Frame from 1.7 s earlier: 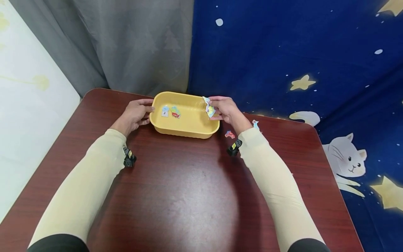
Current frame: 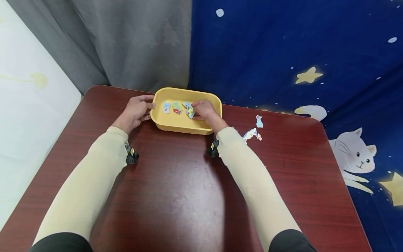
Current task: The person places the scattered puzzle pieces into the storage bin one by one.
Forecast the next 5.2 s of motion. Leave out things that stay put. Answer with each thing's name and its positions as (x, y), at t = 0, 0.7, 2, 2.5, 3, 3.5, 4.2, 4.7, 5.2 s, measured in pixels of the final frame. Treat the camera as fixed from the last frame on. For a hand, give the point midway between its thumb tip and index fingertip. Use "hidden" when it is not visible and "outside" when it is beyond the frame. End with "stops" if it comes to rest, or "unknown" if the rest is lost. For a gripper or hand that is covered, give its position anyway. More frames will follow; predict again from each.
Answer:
right hand: (188, 108) (188, 110) (206, 99) (217, 104) (231, 107) (244, 108) (237, 119) (227, 127) (227, 128)

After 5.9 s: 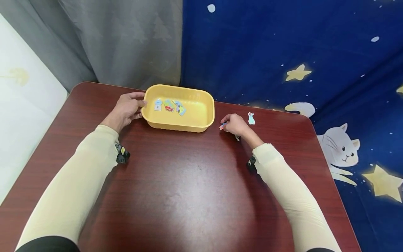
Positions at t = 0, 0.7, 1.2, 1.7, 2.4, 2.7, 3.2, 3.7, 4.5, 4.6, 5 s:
small red puzzle piece: (223, 126) (228, 115) (214, 110) (205, 103) (192, 100) (187, 103) (187, 105) stops
right hand: (220, 126) (221, 112) (210, 107) (201, 100) (189, 98) (187, 101) (187, 103) (188, 104) (204, 94) (209, 95) (232, 103)

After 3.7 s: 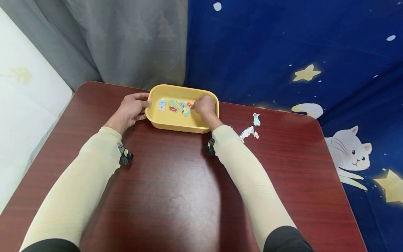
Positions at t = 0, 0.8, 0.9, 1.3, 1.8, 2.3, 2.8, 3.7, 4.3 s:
light blue puzzle piece: (256, 120) (256, 120) (256, 120) (256, 120) (256, 120) (256, 120) (254, 116) (246, 112) (233, 105)
right hand: (193, 105) (209, 94) (213, 95) (237, 104) (256, 112) (253, 116) (252, 114) (242, 106) (230, 98)

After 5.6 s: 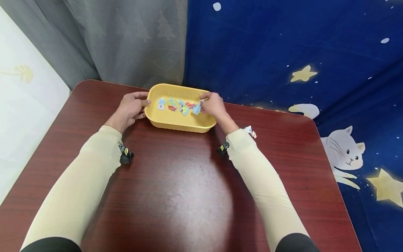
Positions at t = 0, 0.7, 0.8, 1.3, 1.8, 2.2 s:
right hand: (197, 101) (195, 106) (195, 107) (194, 107) (197, 100) (211, 94)

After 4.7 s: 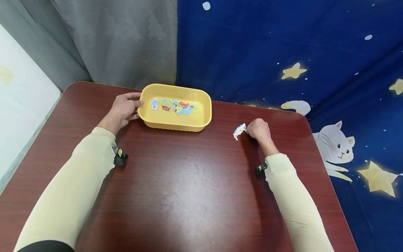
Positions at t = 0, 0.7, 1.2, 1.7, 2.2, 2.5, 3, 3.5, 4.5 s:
tiny orange and white puzzle piece: (244, 124) (238, 114) (218, 108) (203, 107) (194, 108) hidden hidden hidden (193, 114)
right hand: (250, 129) (234, 111) (216, 103) (199, 101) (190, 105) (189, 106) (191, 108) (190, 107) (195, 98)

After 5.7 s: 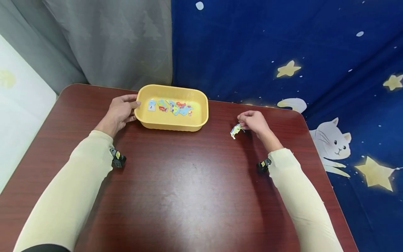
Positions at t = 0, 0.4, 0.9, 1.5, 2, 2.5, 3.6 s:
large white multicolored puzzle piece: (236, 130) (237, 129) (236, 130) (236, 129) (238, 127) (236, 123) (199, 104)
right hand: (235, 117) (238, 124) (237, 126) (232, 130) (234, 127) (235, 118) (203, 101)

